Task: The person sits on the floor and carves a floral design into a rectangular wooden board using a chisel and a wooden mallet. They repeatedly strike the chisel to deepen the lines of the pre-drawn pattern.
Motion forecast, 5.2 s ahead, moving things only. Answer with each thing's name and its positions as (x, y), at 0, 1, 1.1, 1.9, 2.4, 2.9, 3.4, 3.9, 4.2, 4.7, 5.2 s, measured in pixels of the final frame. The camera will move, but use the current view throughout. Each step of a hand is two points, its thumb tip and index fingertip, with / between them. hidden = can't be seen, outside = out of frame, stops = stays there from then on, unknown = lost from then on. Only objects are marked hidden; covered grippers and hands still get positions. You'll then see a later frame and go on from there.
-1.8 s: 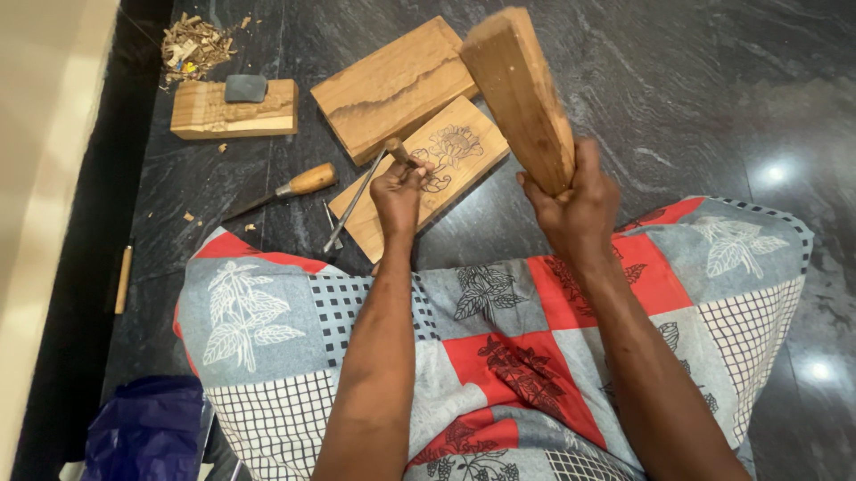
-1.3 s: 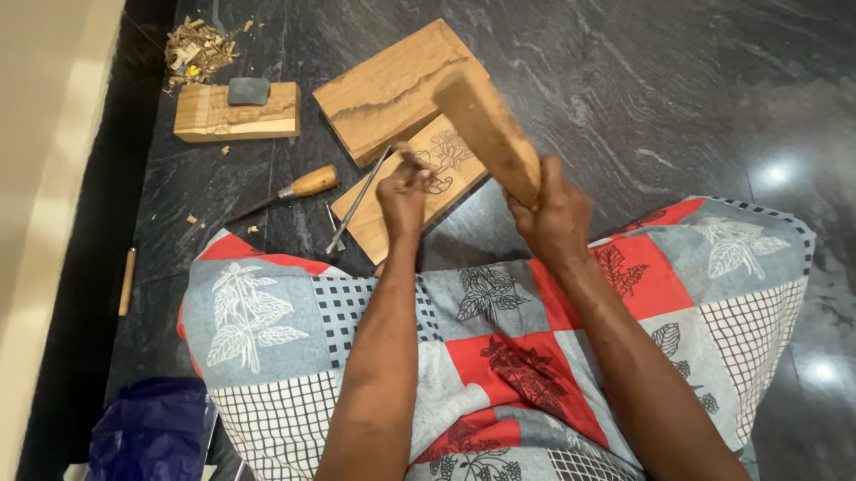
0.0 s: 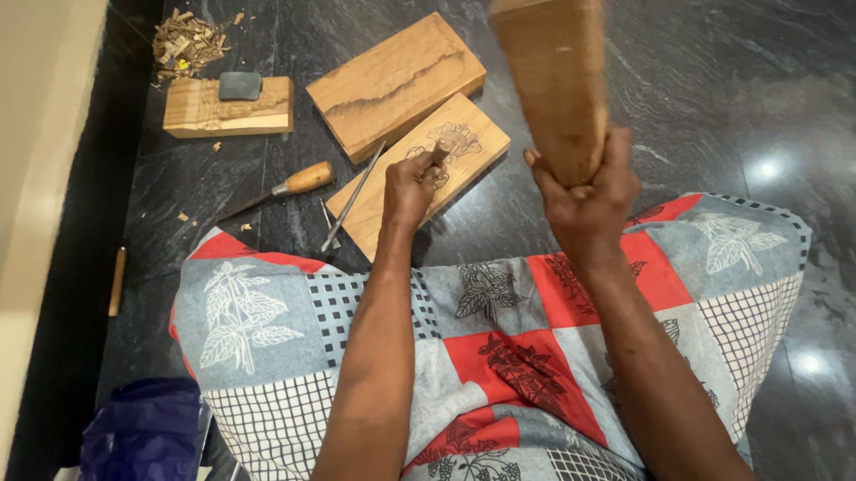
wooden block mallet: (556, 88) (498, 181) (499, 180) (496, 178) (496, 179) (511, 137) (486, 154) (515, 146) (509, 150) (514, 138) (476, 135)
small chisel with dark wooden handle: (437, 158) (385, 155) (391, 152) (413, 157) (411, 158) (438, 160) (432, 162) (414, 158) (414, 158) (423, 157) (436, 161)
left hand: (437, 169)/(441, 159) (401, 160)/(404, 156) (407, 160)/(410, 157) (426, 168)/(429, 162) (425, 168)/(429, 161) (439, 171)/(442, 163) (432, 171)/(436, 162) (426, 167)/(429, 164) (426, 167)/(427, 163) (431, 167)/(432, 164) (438, 174)/(438, 160)
right hand: (530, 160)/(578, 148) (500, 238)/(530, 211) (500, 238)/(530, 212) (499, 236)/(526, 208) (500, 236)/(527, 209) (509, 203)/(546, 180) (516, 205)/(537, 179) (520, 205)/(555, 180) (518, 207)/(550, 182) (518, 198)/(554, 172) (515, 185)/(529, 154)

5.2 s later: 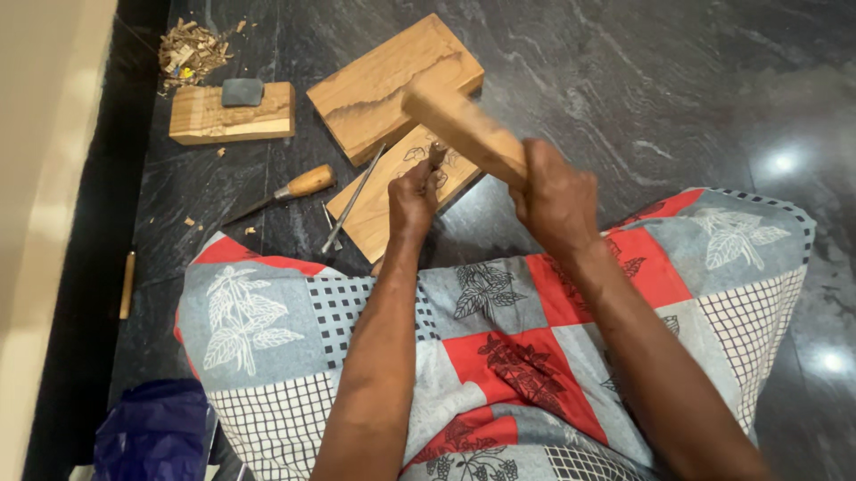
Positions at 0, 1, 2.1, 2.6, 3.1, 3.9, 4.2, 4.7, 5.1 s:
wooden block mallet: (471, 134) (502, 185) (622, 41) (508, 102) (531, 131) (462, 118) (508, 120) (510, 178) (507, 177)
small chisel with dark wooden handle: (435, 160) (422, 149) (445, 148) (433, 150) (423, 149) (435, 152) (420, 154) (390, 155) (411, 158)
left hand: (437, 173)/(437, 159) (431, 164)/(434, 165) (446, 166)/(444, 159) (438, 168)/(438, 164) (431, 164)/(435, 164) (438, 168)/(437, 162) (429, 164)/(429, 163) (409, 158)/(405, 157) (427, 167)/(427, 165)
right hand: (512, 182)/(524, 151) (511, 242)/(537, 211) (555, 103)/(601, 72) (537, 166)/(559, 129) (533, 196)/(565, 170) (524, 139)/(529, 114) (542, 175)/(556, 148) (514, 236)/(542, 204) (513, 235)/(539, 205)

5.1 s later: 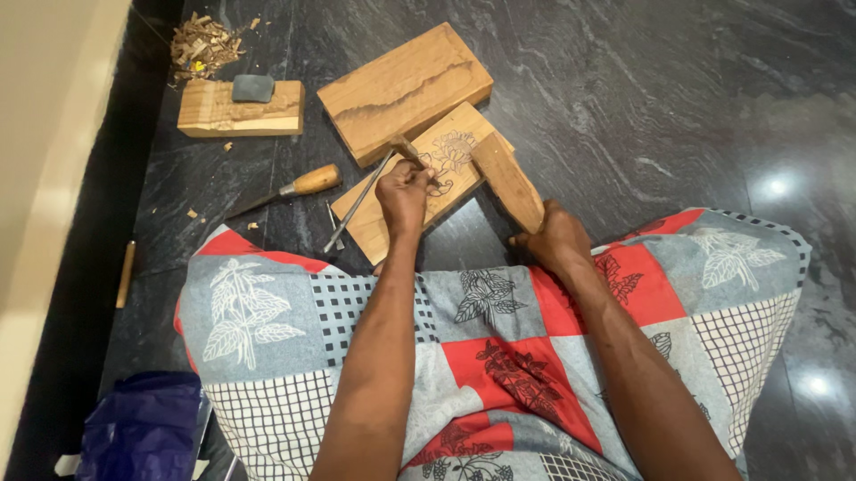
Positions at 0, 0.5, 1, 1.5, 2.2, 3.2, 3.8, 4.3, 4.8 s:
small chisel with dark wooden handle: (416, 160) (390, 159) (401, 155) (374, 148) (411, 150) (363, 137) (402, 126) (443, 139) (439, 136)
left hand: (431, 170)/(431, 168) (411, 163)/(411, 161) (420, 162)/(418, 160) (391, 149)/(387, 146) (423, 158)/(426, 155) (379, 136)/(379, 134) (413, 125)/(410, 112) (447, 142)/(452, 140) (449, 149)/(451, 147)

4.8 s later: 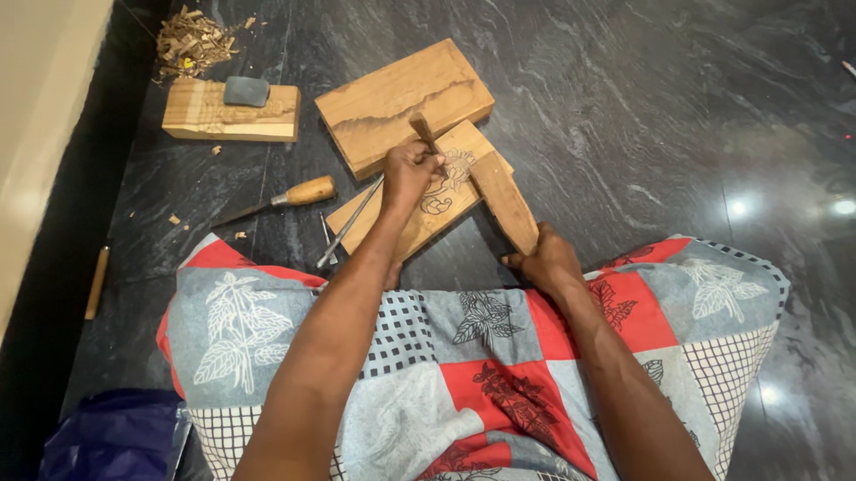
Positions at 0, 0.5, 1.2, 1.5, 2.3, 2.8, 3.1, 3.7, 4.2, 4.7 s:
wooden block mallet: (506, 204) (506, 204) (509, 204) (509, 196) (578, 136) (629, 87) (478, 110) (605, 41) (532, 65) (475, 105)
small chisel with dark wooden handle: (432, 144) (439, 148) (441, 147) (446, 148) (434, 148) (439, 147) (444, 152) (450, 149) (432, 152) (445, 148)
left hand: (441, 157)/(443, 155) (445, 162)/(448, 159) (446, 161)/(449, 158) (450, 163)/(453, 159) (445, 162)/(448, 161) (449, 161)/(450, 162) (453, 164)/(451, 166) (456, 167)/(451, 163) (443, 166)/(446, 166) (449, 166)/(449, 167)
right hand: (506, 260)/(532, 238) (507, 261)/(532, 237) (508, 260)/(533, 237) (511, 247)/(535, 221) (549, 199)/(583, 178) (572, 165)/(617, 140) (535, 122)/(542, 98) (551, 89)/(598, 59) (532, 138)/(569, 106) (530, 128)/(543, 100)

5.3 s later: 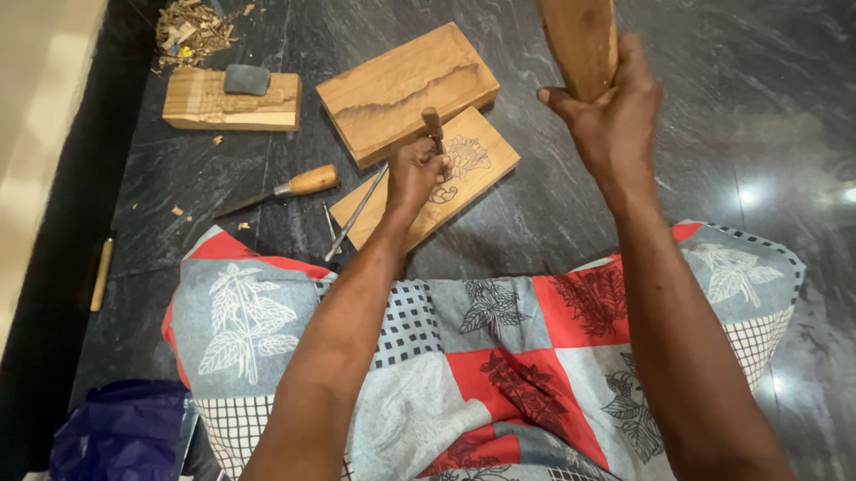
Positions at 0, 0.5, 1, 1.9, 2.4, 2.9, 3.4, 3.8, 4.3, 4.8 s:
wooden block mallet: (578, 32) (546, 55) (585, 39) (581, 25) (545, 57) (481, 88) (563, 48) (562, 42) (482, 79) (536, 189)
small chisel with dark wooden handle: (437, 139) (428, 139) (443, 135) (444, 137) (425, 138) (451, 142) (426, 137) (431, 137) (448, 144) (310, 120)
left hand: (448, 157)/(451, 155) (438, 155)/(444, 151) (449, 155)/(454, 157) (447, 156)/(450, 158) (434, 153)/(439, 150) (451, 158)/(451, 155) (432, 152)/(437, 153) (438, 152)/(441, 151) (448, 161)/(447, 157) (327, 112)/(322, 112)
right hand: (546, 95)/(593, 53) (540, 136)/(577, 103) (545, 101)/(593, 73) (533, 85)/(576, 48) (542, 134)/(584, 99) (531, 120)/(543, 95) (538, 118)/(579, 82) (534, 108)/(579, 74) (530, 140)/(544, 116) (521, 244)/(534, 234)

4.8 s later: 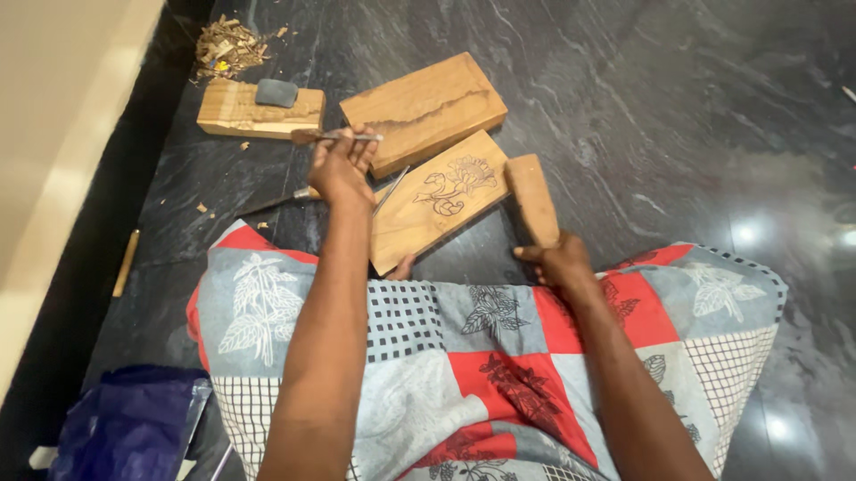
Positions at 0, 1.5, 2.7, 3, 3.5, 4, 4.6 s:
wooden block mallet: (534, 203) (545, 210) (543, 209) (540, 207) (537, 208) (538, 207) (552, 183)
small chisel with dark wooden handle: (333, 136) (389, 162) (389, 152) (413, 158) (421, 155) stops
left hand: (348, 129)/(344, 129) (392, 168)/(393, 175) (397, 162)/(401, 160) (418, 170)/(421, 168) (426, 174)/(428, 171) stops
right hand: (519, 252)/(531, 245) (524, 246)/(532, 255) (520, 245)/(529, 255) (516, 244)/(525, 254) (515, 244)/(524, 253) (515, 244)/(524, 251) (532, 227)/(545, 222)

